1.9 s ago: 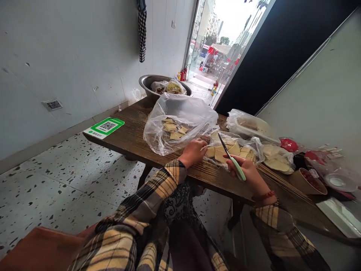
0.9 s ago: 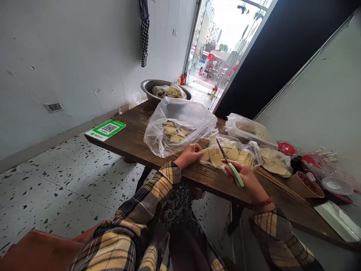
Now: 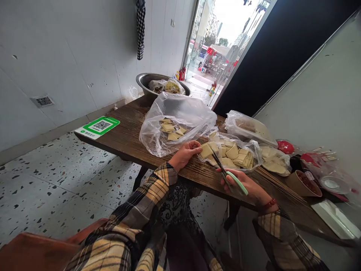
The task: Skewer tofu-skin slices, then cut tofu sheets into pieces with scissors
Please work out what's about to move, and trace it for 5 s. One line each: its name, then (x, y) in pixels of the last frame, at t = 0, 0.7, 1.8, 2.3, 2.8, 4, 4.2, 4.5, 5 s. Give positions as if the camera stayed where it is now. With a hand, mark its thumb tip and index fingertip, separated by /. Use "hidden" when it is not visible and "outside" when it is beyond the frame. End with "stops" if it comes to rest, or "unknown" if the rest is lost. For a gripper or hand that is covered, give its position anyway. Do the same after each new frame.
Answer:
scissors with mint-green handles: (225, 172) (227, 172) (226, 166) (217, 164) (194, 155) (185, 151) stops
pale square of tofu sheet: (206, 151) (208, 153) (207, 152) (191, 137) (173, 134) stops
left hand: (204, 149)/(200, 148) (206, 152)/(203, 150) (206, 151)/(201, 150) (190, 139)/(186, 137) (173, 135)/(168, 135) stops
right hand: (226, 177)/(217, 172) (228, 176)/(218, 173) (223, 169)/(217, 167) (212, 170)/(208, 164) (190, 161)/(188, 156) (182, 154)/(181, 154) stops

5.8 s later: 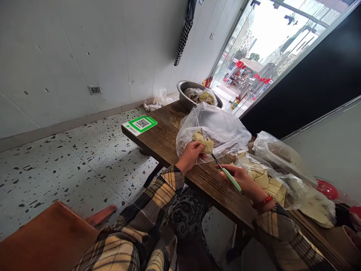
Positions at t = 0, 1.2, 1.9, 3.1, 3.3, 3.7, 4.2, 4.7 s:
scissors with mint-green handles: (223, 169) (221, 164) (217, 160) (264, 198) (266, 199) stops
pale square of tofu sheet: (247, 181) (247, 181) (247, 181) (247, 181) (247, 181) (243, 173) (235, 167) (236, 167)
left hand: (208, 143)/(206, 147) (206, 144)/(205, 148) (205, 144)/(206, 149) (221, 156)/(221, 155) (234, 166)/(229, 164) (231, 169)/(232, 168) (227, 161)/(227, 161) (233, 172)/(230, 166)
right hand: (218, 174)/(215, 170) (217, 169)/(213, 165) (212, 165)/(209, 161) (264, 200)/(252, 192) (268, 202)/(255, 193) (267, 203)/(255, 195) (267, 202)/(255, 193) (267, 202)/(257, 193)

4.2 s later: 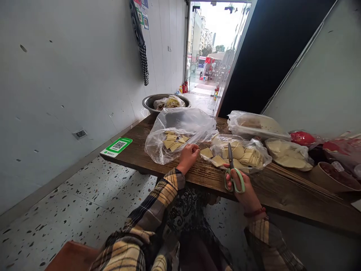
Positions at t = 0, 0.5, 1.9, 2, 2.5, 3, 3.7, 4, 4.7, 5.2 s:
scissors with mint-green handles: (232, 169) (233, 167) (228, 166) (229, 168) (231, 168) (238, 171) (216, 188) (212, 185) (202, 177) (199, 175)
pale square of tofu sheet: (206, 153) (209, 152) (185, 124) (191, 137) (201, 157) (193, 157) (187, 153) (185, 153) (182, 155) (181, 154)
left hand: (198, 151)/(199, 150) (208, 157)/(206, 154) (187, 126)/(188, 126) (193, 137)/(192, 138) (199, 159)/(201, 160) (194, 160)/(194, 160) (188, 157)/(187, 156) (186, 156)/(184, 157) (184, 157)/(185, 158) (183, 156)/(183, 157)
right hand: (231, 170)/(225, 167) (231, 170)/(226, 166) (228, 169)/(223, 168) (228, 169)/(223, 167) (230, 170)/(224, 166) (240, 178)/(238, 166) (214, 199)/(211, 179) (210, 196)/(204, 180) (198, 187)/(194, 175) (195, 183)/(191, 175)

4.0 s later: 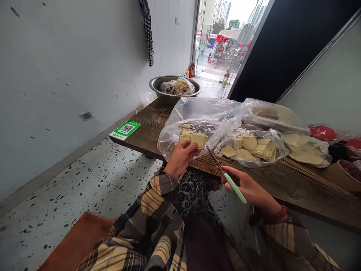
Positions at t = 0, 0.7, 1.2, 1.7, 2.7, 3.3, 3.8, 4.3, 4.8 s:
scissors with mint-green handles: (225, 174) (215, 165) (212, 164) (211, 163) (211, 161) (210, 159) (206, 156) (202, 152) (214, 152)
pale square of tofu sheet: (198, 140) (195, 142) (193, 141) (194, 141) (192, 140) (190, 140) (190, 142) (190, 141) hidden
left hand: (199, 144)/(196, 144) (197, 144)/(197, 145) (196, 144)/(195, 144) (197, 143)/(195, 143) (195, 142)/(193, 144) (190, 138)/(190, 144) (190, 140)/(190, 147) (190, 139)/(190, 145) (187, 135)/(187, 137)
right hand: (222, 185)/(216, 169) (212, 175)/(205, 163) (209, 172)/(202, 163) (210, 170)/(202, 162) (207, 166)/(203, 162) (207, 167)/(203, 159) (203, 162)/(198, 157) (199, 158)/(195, 155) (209, 157)/(209, 152)

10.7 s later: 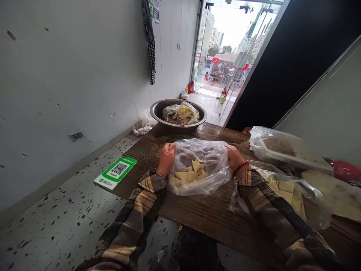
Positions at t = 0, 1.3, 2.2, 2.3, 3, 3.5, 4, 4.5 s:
scissors with mint-green handles: hidden (286, 248) (279, 240) (278, 246) outside outside (238, 217) (257, 230)
pale square of tofu sheet: hidden (252, 201) (252, 201) (252, 199) (245, 202) (245, 208) (212, 206) (221, 214)
left hand: (175, 145)/(176, 148) (183, 162)/(180, 153) (264, 214)/(262, 209) (257, 202)/(256, 195) (245, 205)/(242, 200) (241, 214)/(243, 213) (201, 217)/(206, 221) (215, 238)/(214, 219)
right hand: (218, 152)/(218, 150) (216, 218)/(213, 206) (285, 251)/(278, 234) (288, 259)/(280, 240) outside/(299, 270) outside (227, 221)/(224, 203) (235, 234)/(237, 208)

